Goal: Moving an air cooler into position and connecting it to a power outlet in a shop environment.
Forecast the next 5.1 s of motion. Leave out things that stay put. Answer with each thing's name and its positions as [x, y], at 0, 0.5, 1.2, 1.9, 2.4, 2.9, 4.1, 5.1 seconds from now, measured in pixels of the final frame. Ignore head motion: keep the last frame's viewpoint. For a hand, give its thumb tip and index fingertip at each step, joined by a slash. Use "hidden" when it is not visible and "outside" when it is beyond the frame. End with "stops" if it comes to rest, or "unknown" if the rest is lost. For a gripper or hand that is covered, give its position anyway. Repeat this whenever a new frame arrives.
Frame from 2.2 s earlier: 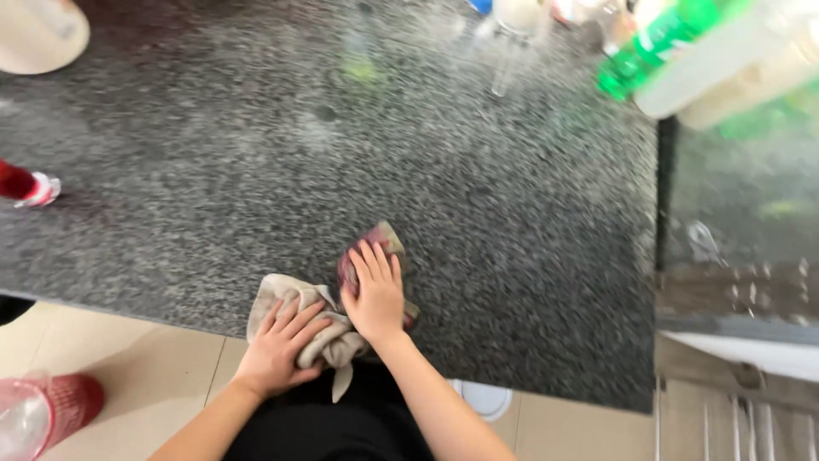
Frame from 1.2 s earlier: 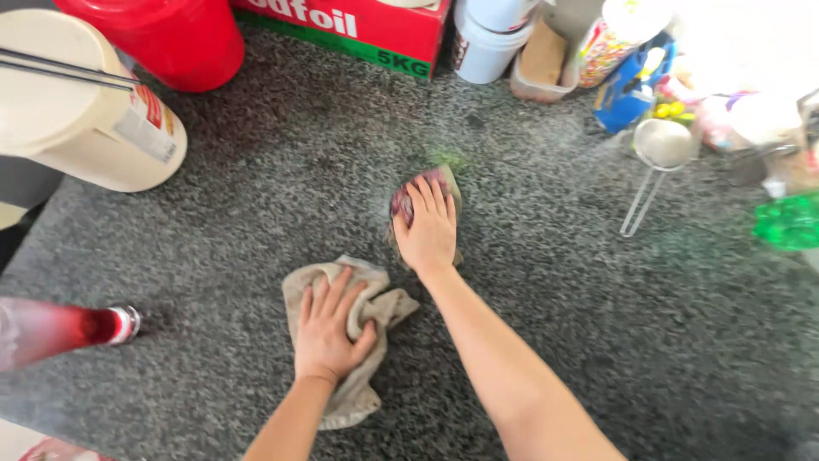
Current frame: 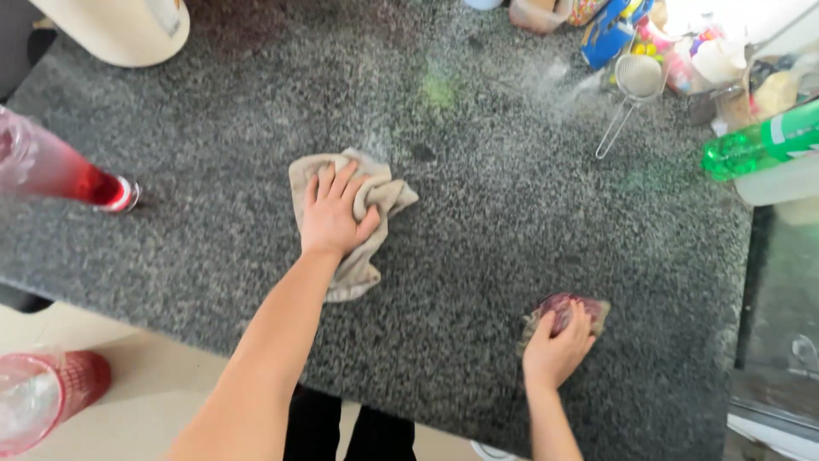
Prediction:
purple patterned rag: [567, 319] [393, 361] [280, 401] [84, 178] outside [93, 209] [76, 222] [132, 215]
glass of iced red drink: [58, 166] [58, 166] [41, 153] outside outside outside outside outside
left hand: [374, 209]/[365, 177] [233, 301]/[210, 274] [32, 222]/outside outside outside outside outside outside
right hand: [544, 311]/[568, 298] [369, 378]/[384, 348] [272, 435]/[253, 401] [61, 173]/[78, 147] outside [85, 230]/[82, 198] [56, 264]/[47, 225] [116, 234]/[120, 204]

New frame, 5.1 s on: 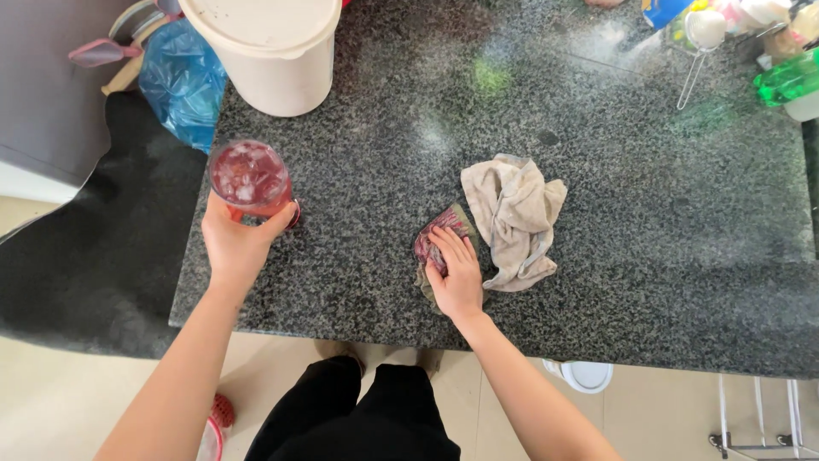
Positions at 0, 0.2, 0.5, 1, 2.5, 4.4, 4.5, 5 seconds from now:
beige cloth: [514, 218] [514, 218] [514, 218] [514, 218] [490, 239] hidden hidden hidden
purple patterned rag: [447, 243] [446, 247] [455, 252] [487, 315] [466, 272] hidden hidden hidden
left hand: [294, 209]/[254, 170] [299, 221]/[244, 172] [344, 293]/[314, 271] [494, 320]/[476, 308] [486, 305]/[452, 265] [673, 426]/[673, 420] outside outside
right hand: [431, 262]/[432, 236] [432, 263]/[434, 238] [438, 265]/[443, 242] [511, 295]/[489, 298] [532, 273]/[534, 246] outside outside outside

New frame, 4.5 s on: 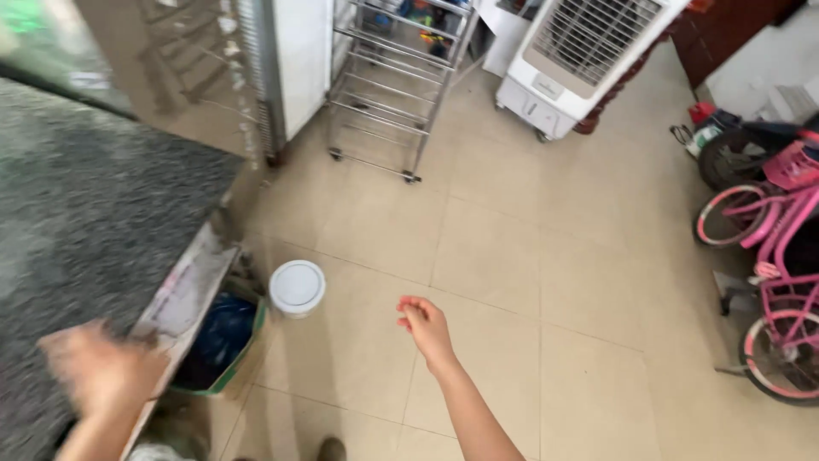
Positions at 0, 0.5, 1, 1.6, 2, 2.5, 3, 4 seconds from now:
left hand: [172, 356]/[95, 328] [458, 159]/[436, 131] [530, 28]/[516, 4] outside outside outside outside outside
right hand: [407, 307]/[400, 302] [498, 136]/[491, 132] [573, 49]/[566, 51] outside outside outside outside outside

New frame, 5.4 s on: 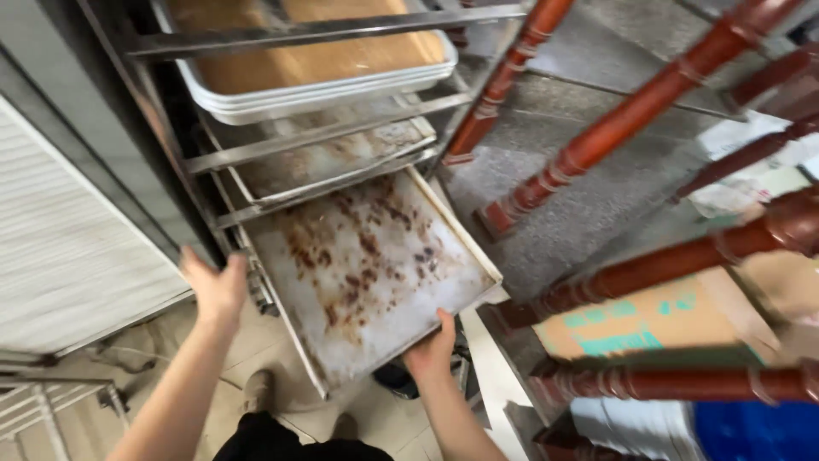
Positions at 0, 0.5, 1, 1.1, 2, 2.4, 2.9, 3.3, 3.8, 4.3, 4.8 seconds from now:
stack of stained baking trays: [369, 269] [349, 214] [339, 216] [337, 224] [337, 224] [337, 224] [337, 224] [337, 224] [337, 224] [337, 224] hidden
left hand: [239, 257]/[193, 244] [221, 171]/[213, 148] [226, 176]/[221, 151] [223, 173]/[218, 151] outside/[116, 452] outside/[23, 456] [98, 427]/[78, 412] outside outside outside [168, 433]/[174, 433]
right hand: [440, 309]/[422, 293] [396, 213]/[376, 204] [402, 205]/[374, 203] [398, 225]/[367, 237] [410, 314]/[394, 317] [362, 312]/[346, 318] [329, 362]/[310, 367] [308, 365]/[292, 371] outside outside [290, 436]/[292, 432]

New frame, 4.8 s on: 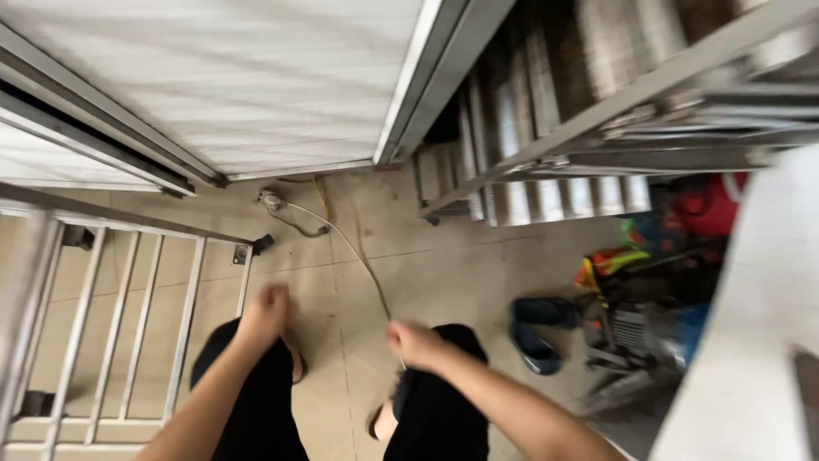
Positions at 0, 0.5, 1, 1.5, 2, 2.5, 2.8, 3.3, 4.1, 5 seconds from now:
extension socket with yellow cable: [270, 200] [270, 200] [286, 218] [315, 274] [338, 278] [332, 289] [332, 292] [340, 275] [338, 265] [331, 250]
grey power plug with cord: [274, 201] [282, 200] [296, 214] [346, 253] [375, 232] [359, 247] [366, 260] [377, 243] [367, 247] [352, 246]
left hand: [287, 288]/[288, 289] [302, 272]/[278, 259] [302, 288]/[282, 268] [280, 217]/[306, 214] [346, 282]/[348, 220] [335, 259]/[323, 210] [343, 261]/[329, 217] [329, 230]/[345, 228] [332, 226]/[341, 225] [316, 221]/[326, 218]
right hand: [388, 341]/[390, 337] [323, 218]/[324, 219] [319, 215]/[317, 214] [391, 225]/[384, 228] [400, 215]/[392, 209] [363, 261]/[362, 233] [377, 266]/[369, 244] [385, 242]/[378, 226] [375, 247]/[371, 235] [358, 251]/[361, 241]

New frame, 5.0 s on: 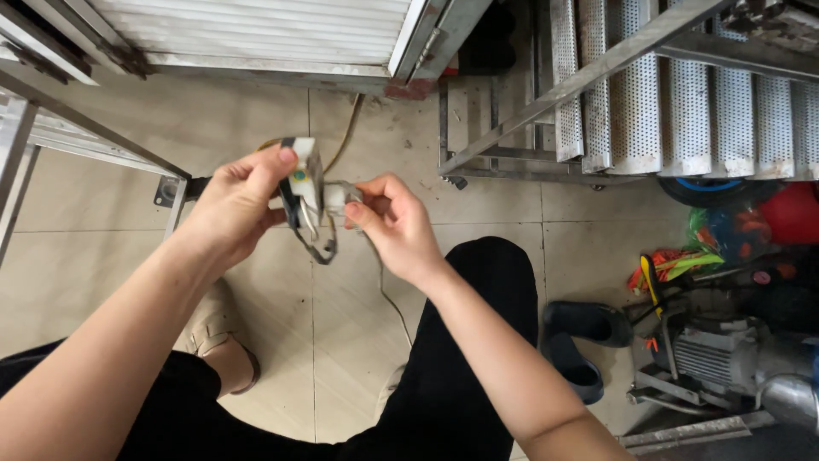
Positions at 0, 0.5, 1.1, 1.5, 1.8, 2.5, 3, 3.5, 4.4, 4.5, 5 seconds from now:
extension socket with yellow cable: [301, 177] [306, 172] [307, 178] [260, 200] [251, 190] [284, 184] [284, 184] hidden hidden hidden hidden
grey power plug with cord: [340, 197] [344, 192] [351, 194] [445, 198] [442, 220] [406, 293] [445, 270] [815, 282] hidden outside outside
left hand: [289, 153]/[306, 154] [297, 144]/[310, 151] [293, 150]/[302, 160] [242, 170]/[254, 188] [226, 170]/[241, 175] [267, 217]/[271, 203] [381, 326]/[375, 330] outside unknown
right hand: [350, 208]/[354, 196] [353, 199]/[355, 190] [361, 202]/[362, 190] [453, 203]/[446, 197] [453, 226]/[446, 222] [405, 315]/[405, 292] [448, 337]/[453, 297] outside outside unknown

